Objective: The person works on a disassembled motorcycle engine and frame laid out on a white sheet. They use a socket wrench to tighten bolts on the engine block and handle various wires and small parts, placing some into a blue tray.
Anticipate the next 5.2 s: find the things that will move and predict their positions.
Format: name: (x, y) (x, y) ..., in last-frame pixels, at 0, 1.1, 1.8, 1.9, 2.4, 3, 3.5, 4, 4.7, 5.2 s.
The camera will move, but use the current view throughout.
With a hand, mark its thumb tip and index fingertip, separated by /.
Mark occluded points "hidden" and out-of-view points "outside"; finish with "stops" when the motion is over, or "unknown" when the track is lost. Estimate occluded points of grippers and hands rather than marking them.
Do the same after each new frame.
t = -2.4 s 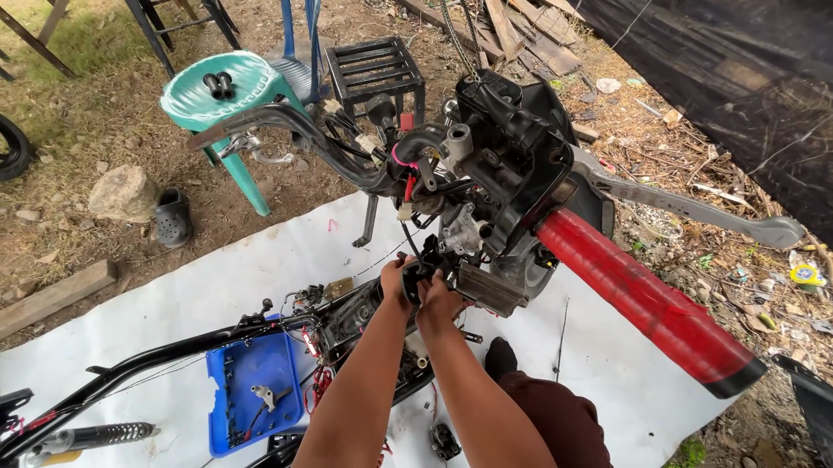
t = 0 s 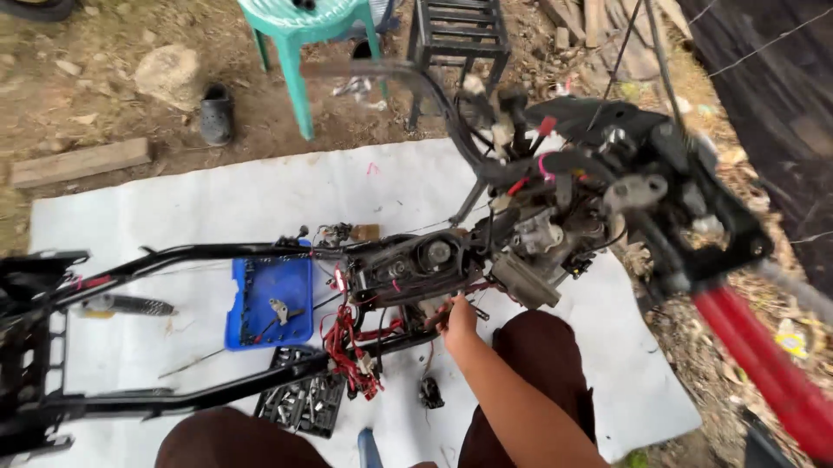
red-handled socket wrench: (444, 311) (473, 303) (465, 294) (466, 294) hidden hidden hidden hidden hidden hidden
black switch unit with cable: (480, 238) (480, 238) (480, 238) (480, 238) (469, 268) (477, 266) (477, 285) (462, 267) (473, 276) (483, 286)
left hand: outside/(455, 467) (478, 369)/(473, 363) (480, 301)/(463, 297) (480, 295)/(462, 292) (483, 286)/(472, 280) (490, 279)/(482, 275) (493, 287)/(493, 275) (482, 270)/(477, 267) (491, 284)/(491, 275) (498, 295)/(499, 284)
right hand: (455, 296)/(449, 300) (498, 291)/(484, 291) (485, 287)/(478, 294) (482, 292)/(476, 297) (548, 302)/(562, 286) (527, 314)/(538, 299) (528, 310)/(537, 303) (536, 320)/(536, 309) stops

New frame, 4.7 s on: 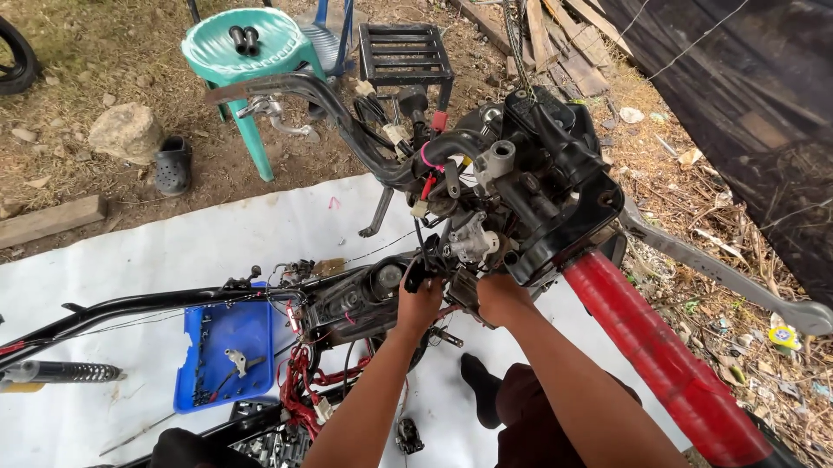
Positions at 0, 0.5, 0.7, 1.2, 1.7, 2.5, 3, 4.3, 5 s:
red-handled socket wrench: hidden hidden hidden hidden hidden hidden hidden (434, 276) (407, 267)
black switch unit with cable: (420, 269) (431, 277) (424, 282) (439, 286) (436, 280) hidden hidden (349, 262) (349, 262)
small black plastic cover: hidden hidden hidden hidden (450, 276) (296, 251) hidden hidden hidden
left hand: (438, 275)/(438, 266) (446, 284)/(446, 273) (445, 285)/(445, 278) (458, 302)/(458, 278) (455, 289)/(459, 277) (454, 279)/(451, 262) (465, 279)/(461, 267) (438, 273)/(435, 267) (412, 259)/(412, 252)
right hand: (490, 308)/(489, 300) (485, 309)/(486, 300) (485, 309)/(484, 297) (477, 306)/(472, 282) (425, 299)/(467, 272) (331, 211)/(295, 231) (310, 195)/(304, 207) (456, 300)/(473, 274) (451, 296)/(469, 271)

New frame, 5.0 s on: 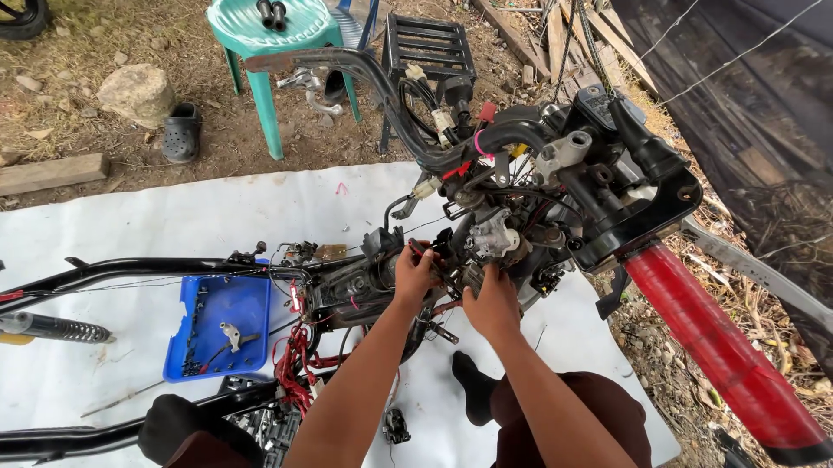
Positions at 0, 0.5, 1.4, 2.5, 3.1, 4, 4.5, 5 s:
red-handled socket wrench: (424, 259) (427, 263) (423, 264) (462, 278) (424, 259) (443, 259) (425, 263) (434, 258)
left hand: (430, 251)/(431, 245) (430, 254)/(427, 252) (428, 255)/(430, 263) (468, 284)/(471, 270) (431, 257)/(422, 259) (454, 263)/(444, 250) (431, 256)/(426, 257) (470, 285)/(475, 271)
right hand: (467, 291)/(486, 268) (450, 291)/(487, 269) (454, 293)/(486, 270) (464, 295)/(487, 273) (455, 293)/(487, 271) (455, 293)/(486, 272) (454, 292)/(487, 273) (464, 292)/(488, 270)

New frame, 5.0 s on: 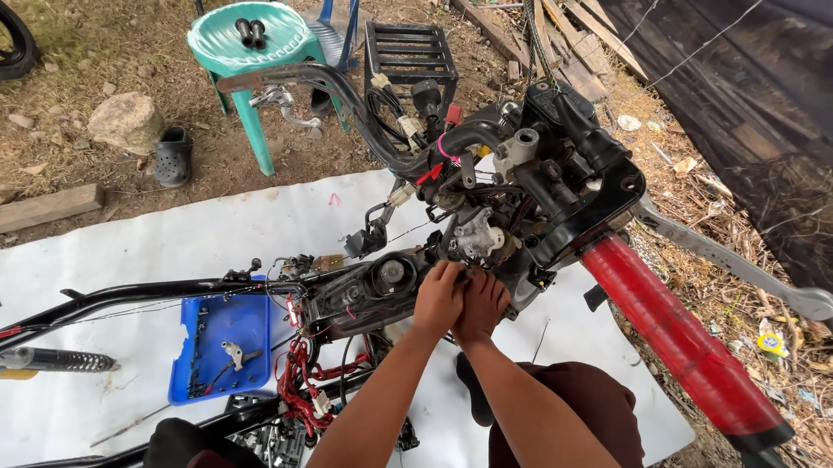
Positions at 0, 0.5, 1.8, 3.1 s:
red-handled socket wrench: (422, 258) (431, 253) (434, 254) (390, 289)
left hand: (459, 282)/(462, 267) (440, 255)/(430, 245) (444, 254)/(434, 247) (389, 287)/(385, 276)
right hand: (455, 289)/(477, 265) (445, 287)/(477, 265) (448, 286)/(477, 264) (434, 300)/(456, 274)

